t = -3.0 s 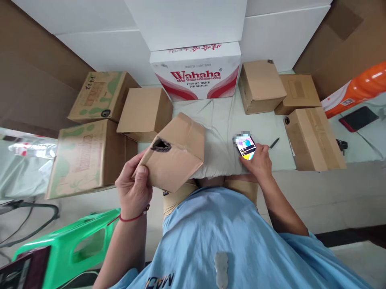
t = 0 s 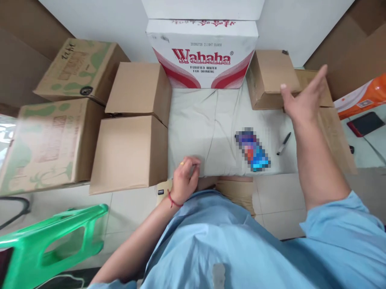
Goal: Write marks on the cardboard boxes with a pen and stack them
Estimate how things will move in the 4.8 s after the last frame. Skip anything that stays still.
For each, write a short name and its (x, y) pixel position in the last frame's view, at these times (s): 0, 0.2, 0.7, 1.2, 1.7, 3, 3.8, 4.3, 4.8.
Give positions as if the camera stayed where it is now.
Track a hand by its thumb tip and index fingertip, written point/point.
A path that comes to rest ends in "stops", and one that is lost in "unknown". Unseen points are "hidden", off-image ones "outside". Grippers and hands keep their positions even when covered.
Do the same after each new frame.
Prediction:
taped brown cardboard box: (271, 79) (269, 79) (272, 78) (253, 127) (215, 148) (198, 144) (216, 154) (190, 148) (212, 137)
left hand: (198, 165)/(200, 166) (206, 154)/(207, 149) (206, 153)/(205, 145) (201, 152)/(202, 151) (189, 155)/(197, 150) (171, 173)/(185, 159) (190, 146)/(205, 150) unknown
right hand: (281, 94)/(321, 70) (259, 90)/(293, 72) (264, 101)/(288, 79) (275, 169)/(261, 140) (234, 175)/(229, 160) (227, 194)/(219, 172) (219, 184)/(244, 146) (226, 185)/(220, 166) (239, 160)/(241, 137)

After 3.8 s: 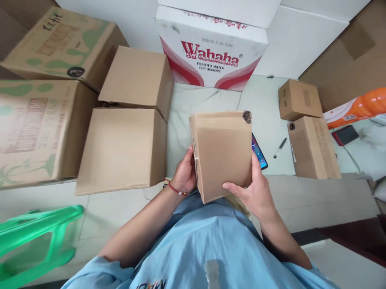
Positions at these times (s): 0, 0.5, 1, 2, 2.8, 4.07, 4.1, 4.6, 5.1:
taped brown cardboard box: (222, 154) (203, 146) (223, 136) (229, 147) (216, 133) (210, 162) (210, 162) (209, 160) (207, 160)
black and white pen: (280, 147) (280, 147) (280, 147) (280, 147) hidden (279, 145) (279, 145) (259, 131) (235, 132)
right hand: (223, 184)/(249, 148) (234, 185)/(234, 166) (250, 160)/(251, 138) (259, 175)/(268, 150) (272, 148)/(257, 128) (277, 148)/(282, 138) (276, 148)/(282, 137) (260, 118)/(251, 133) (223, 127)/(224, 126)

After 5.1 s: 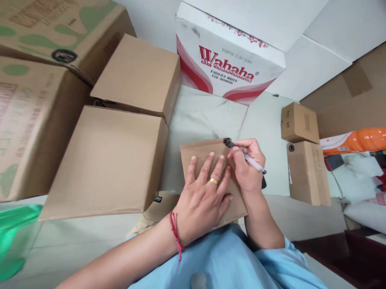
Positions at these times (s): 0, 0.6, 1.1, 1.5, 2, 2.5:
black smartphone: (264, 181) (264, 181) (264, 181) (264, 181) (253, 170) (251, 170)
black and white pen: (249, 158) (252, 163) (246, 158) (272, 166) (282, 174) (282, 174)
right hand: (233, 147)/(234, 146) (238, 155)/(239, 153) (233, 146)/(232, 144) (266, 160)/(267, 153) (258, 170)/(267, 163) (242, 173)/(256, 165)

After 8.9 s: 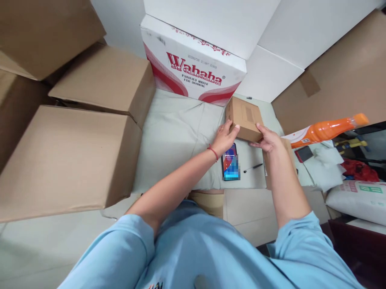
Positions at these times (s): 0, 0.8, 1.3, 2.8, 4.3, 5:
small flat brown cardboard box: (245, 120) (191, 154) (187, 160) (196, 176) (193, 164) (194, 156)
black and white pen: (255, 168) (255, 168) (255, 168) (255, 168) (252, 167) (245, 155)
right hand: (254, 123)/(255, 126) (209, 183)/(212, 162) (213, 199)/(229, 170) (228, 204)/(238, 187) (253, 170)/(250, 166) (248, 162)/(247, 155)

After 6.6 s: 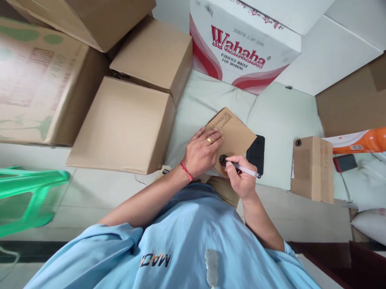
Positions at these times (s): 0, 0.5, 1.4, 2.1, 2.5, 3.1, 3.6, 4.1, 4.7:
black smartphone: (256, 153) (256, 153) (256, 153) (256, 153) (256, 153) (256, 153) (254, 153) (262, 159) (238, 168)
black and white pen: (242, 169) (248, 170) (249, 169) (242, 174) (256, 178) (278, 167) (290, 166) stops
left hand: (215, 148)/(226, 140) (215, 147)/(225, 140) (215, 147)/(225, 140) (215, 148)/(225, 140) (215, 147)/(226, 140) (205, 165)/(216, 146) (213, 164)/(217, 154) stops
right hand: (227, 162)/(224, 163) (233, 164)/(230, 165) (237, 162)/(234, 162) (227, 166)/(225, 166) (243, 168)/(241, 166) (277, 172)/(278, 170) (244, 158)/(259, 154) (250, 165)/(268, 161) (226, 178)/(247, 166)

